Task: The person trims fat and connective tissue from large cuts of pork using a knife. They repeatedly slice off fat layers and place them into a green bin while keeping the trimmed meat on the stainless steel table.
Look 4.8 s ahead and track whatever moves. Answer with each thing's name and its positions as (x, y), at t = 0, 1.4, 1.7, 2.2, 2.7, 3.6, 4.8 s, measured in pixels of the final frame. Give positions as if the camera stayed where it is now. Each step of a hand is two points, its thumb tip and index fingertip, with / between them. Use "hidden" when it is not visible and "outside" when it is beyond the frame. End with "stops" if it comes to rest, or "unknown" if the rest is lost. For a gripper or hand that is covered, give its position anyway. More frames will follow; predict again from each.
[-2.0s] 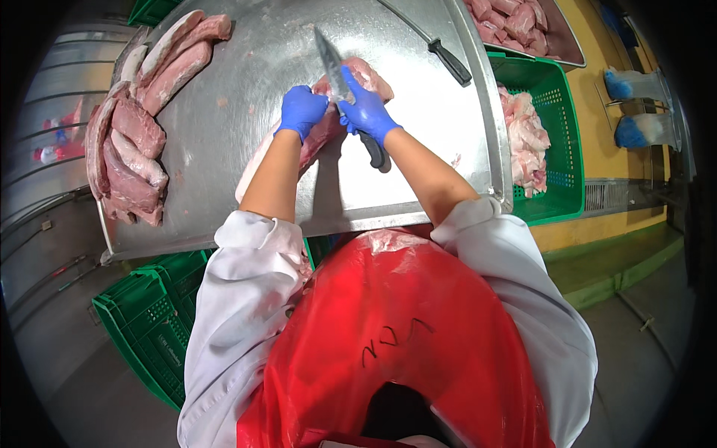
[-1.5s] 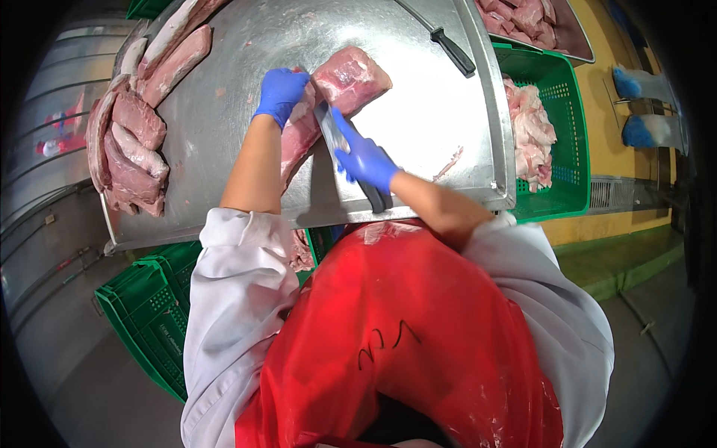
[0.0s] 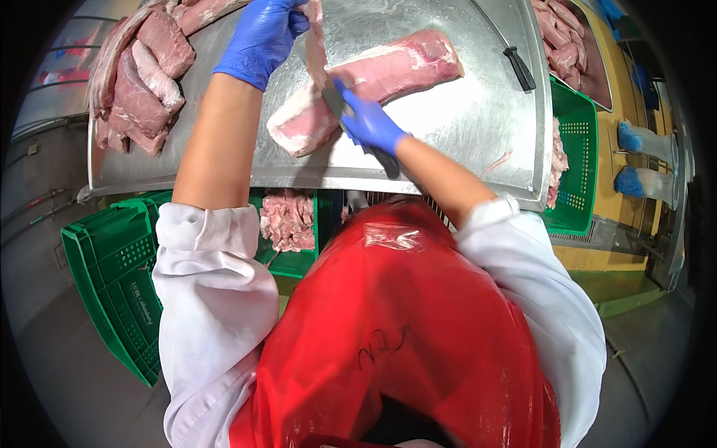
large black-handled knife: (350, 121) (309, 169) (338, 153) (387, 130) (398, 193) (337, 113) (364, 47)
long pale strip of pork fat: (315, 45) (245, 42) (675, 196) hidden hidden hidden hidden
right hand: (346, 116)/(339, 80) (309, 175)/(295, 134) (284, 157)/(265, 125) (392, 144)/(388, 106) (415, 201)/(414, 161) (331, 121)/(341, 89) (369, 61)/(359, 27)

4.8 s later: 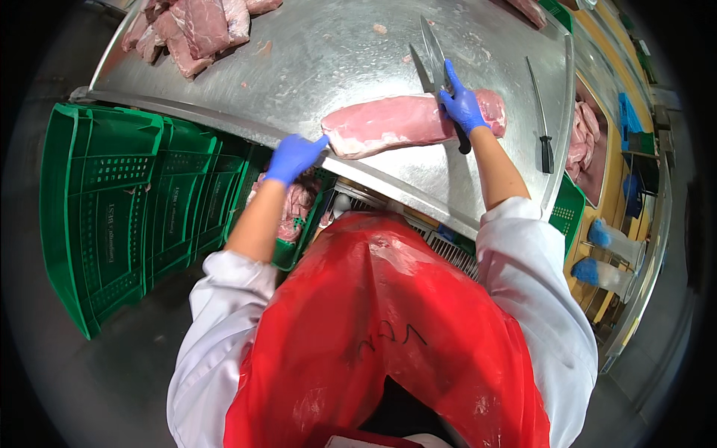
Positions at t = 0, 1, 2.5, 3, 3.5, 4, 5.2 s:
large black-handled knife: (443, 81) (356, 95) (469, 103) (478, 130) (419, 80) (410, 92) (485, 175)
long pork loin with fat cap: (411, 121) (411, 121) (411, 121) (443, 128) (429, 124) (448, 124) (448, 124)
left hand: (318, 146)/(303, 153) (340, 111)/(336, 116) (369, 179)/(352, 156) (354, 90)/(357, 86) (345, 92)/(345, 97) (377, 82)/(372, 82) (326, 135)/(323, 140)
right hand: (441, 94)/(447, 64) (377, 110)/(354, 86) (488, 122)/(466, 95) (478, 145)/(485, 114) (425, 97)/(421, 64) (427, 102)/(399, 83) (491, 184)/(467, 161)

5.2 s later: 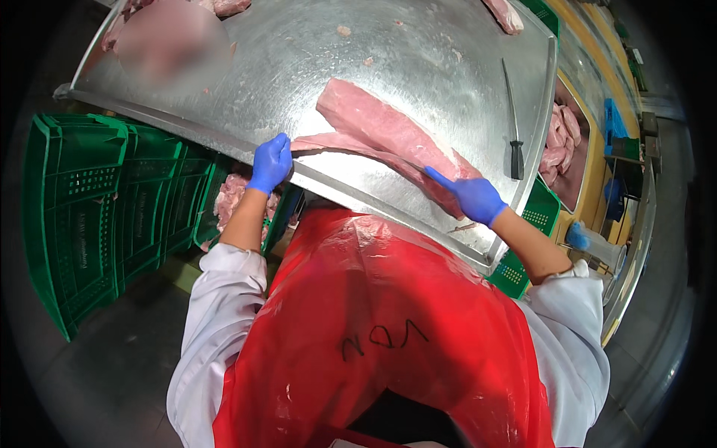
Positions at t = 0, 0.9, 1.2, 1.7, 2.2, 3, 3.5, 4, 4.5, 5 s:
large black-handled knife: (446, 185) (404, 151) (459, 191) (458, 198) (475, 161) (432, 216) (477, 200) (440, 169) (423, 179) (403, 198)
long pork loin with fat cap: (394, 137) (394, 137) (394, 137) (394, 137) (411, 145) (408, 161) (424, 166) (407, 158) stops
narrow pink pork trimming: (353, 146) (399, 144) (359, 139) (210, 212) hidden hidden hidden hidden hidden hidden
left hand: (285, 141)/(282, 146) (386, 124)/(385, 110) (312, 119)/(310, 106) (189, 226)/(180, 218) (358, 116)/(350, 98) (355, 146)/(349, 144) (437, 138)/(431, 137) (443, 135)/(433, 133) (440, 120)/(438, 122) (425, 95)/(428, 90)
right hand: (453, 194)/(427, 169) (407, 167)/(377, 148) (467, 196)/(439, 180) (459, 211)/(470, 184) (475, 177)/(486, 150) (432, 217)/(452, 197) (469, 201)/(495, 190) (434, 180)/(451, 157) (426, 177)/(441, 151) (405, 205)/(410, 167)

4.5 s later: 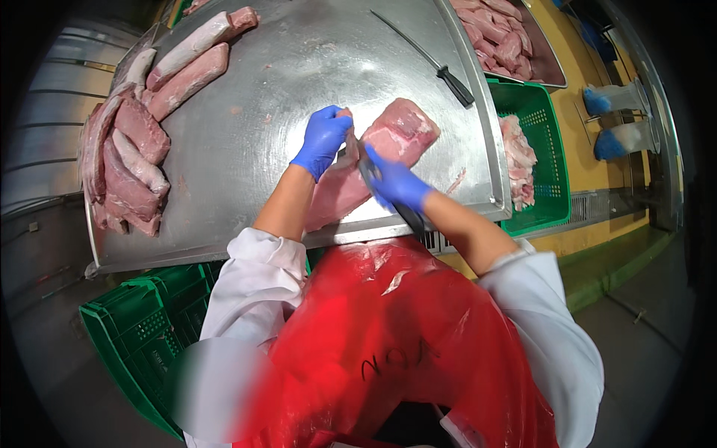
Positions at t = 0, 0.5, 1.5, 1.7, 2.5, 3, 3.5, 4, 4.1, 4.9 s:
large black-handled knife: (375, 179) (363, 210) (260, 232) (322, 207) (362, 109) (341, 133) (365, 257) (355, 171) (342, 165) (332, 219)
long pork loin with fat cap: (356, 170) (356, 170) (356, 170) (356, 170) (338, 154) (347, 149) (334, 154) stops
flat pink pork trimming: (350, 134) (313, 146) (138, 290) (175, 301) hidden hidden hidden hidden hidden hidden
left hand: (351, 119)/(351, 122) (299, 124)/(299, 117) (109, 308)/(101, 274) (149, 306)/(147, 303) (317, 181)/(296, 165) (298, 203)/(285, 188) (265, 169)/(260, 165) (337, 164)/(337, 167) (340, 166)/(340, 168) (304, 211)/(305, 211)
right hand: (375, 176)/(375, 142) (367, 215)/(353, 180) (275, 235)/(258, 207) (319, 216)/(313, 190) (359, 129)/(372, 106) (343, 145)/(345, 107) (373, 274)/(370, 227) (354, 189)/(364, 147) (343, 180)/(350, 142) (338, 237)/(336, 199)

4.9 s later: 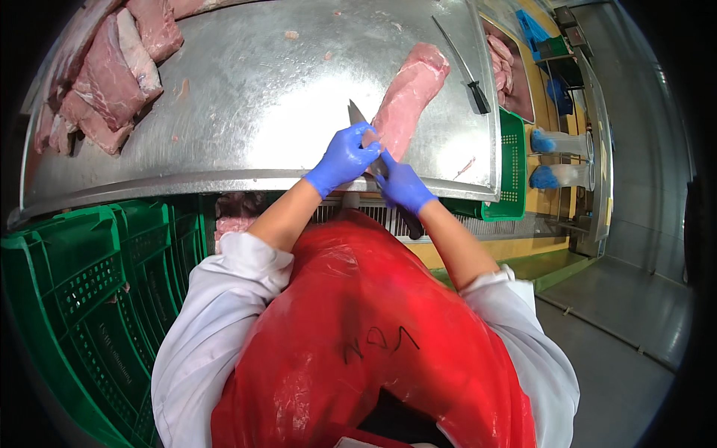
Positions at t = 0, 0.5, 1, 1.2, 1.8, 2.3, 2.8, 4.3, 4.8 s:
large black-handled knife: (378, 166) (427, 102) (421, 128) (401, 102) (475, 157) (489, 191) (493, 187) (411, 67) (520, 122)
long pork loin with fat cap: (403, 110) (403, 110) (440, 79) (452, 81) (452, 81) (374, 71) hidden hidden hidden
black-handled honing steel: (463, 66) (463, 66) (463, 66) (463, 66) (463, 66) (463, 66) (466, 83) (436, 133) (493, 77)
trimmed half pork loin: hidden hidden (380, 132) (389, 124) (473, 54) hidden hidden hidden hidden
left hand: (374, 146)/(370, 148) (260, 211)/(243, 191) (396, 138)/(380, 113) (400, 140)/(380, 113) (454, 45)/(440, 32) (375, 69)/(362, 59) (459, 98)/(455, 87) (396, 165)/(385, 169) (431, 146)/(424, 148)
right hand: (382, 184)/(385, 149) (430, 119)/(431, 90) (431, 141)/(419, 110) (410, 125)/(401, 102) (475, 176)/(480, 151) (488, 212)/(496, 194) (487, 199)/(497, 186) (418, 94)/(422, 62) (507, 133)/(508, 118)

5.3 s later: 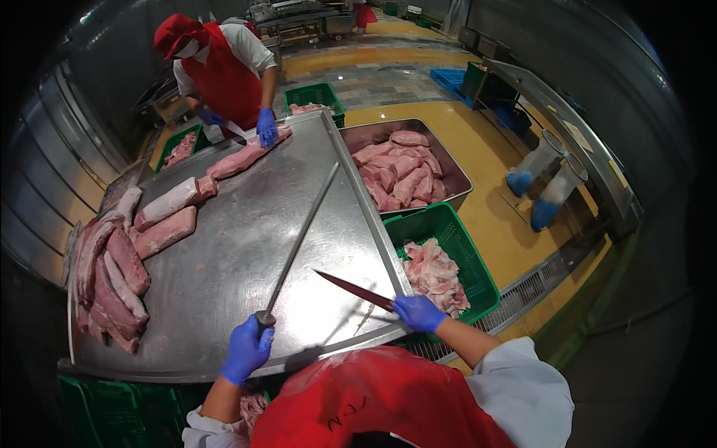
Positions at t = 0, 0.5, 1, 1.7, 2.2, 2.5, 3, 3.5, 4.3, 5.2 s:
large black-handled knife: (375, 299) (370, 324) (373, 293) (358, 328) (350, 322) (352, 310) (203, 281) (205, 277) (230, 299) (207, 301)
black-handled honing steel: (290, 260) (298, 297) (315, 236) stops
thick pink pork loin: (165, 232) (165, 232) (165, 232) (165, 238) (196, 313) (218, 313) (217, 289) stops
left hand: (274, 330)/(274, 323) (299, 327)/(298, 322) (299, 284)/(295, 269) (180, 247)/(176, 225) (218, 350)/(226, 325) (242, 339)/(242, 312) (264, 367)/(251, 349) (223, 389)/(213, 381) (197, 306)/(196, 311) (197, 298)/(200, 301)
right hand: (388, 308)/(387, 301) (387, 326)/(392, 331) (379, 314)/(378, 317) (353, 341)/(352, 346) (348, 343)/(348, 346) (350, 322)/(351, 322) (212, 287)/(207, 276) (212, 276)/(199, 272) (237, 302)/(224, 284) (221, 302)/(205, 295)

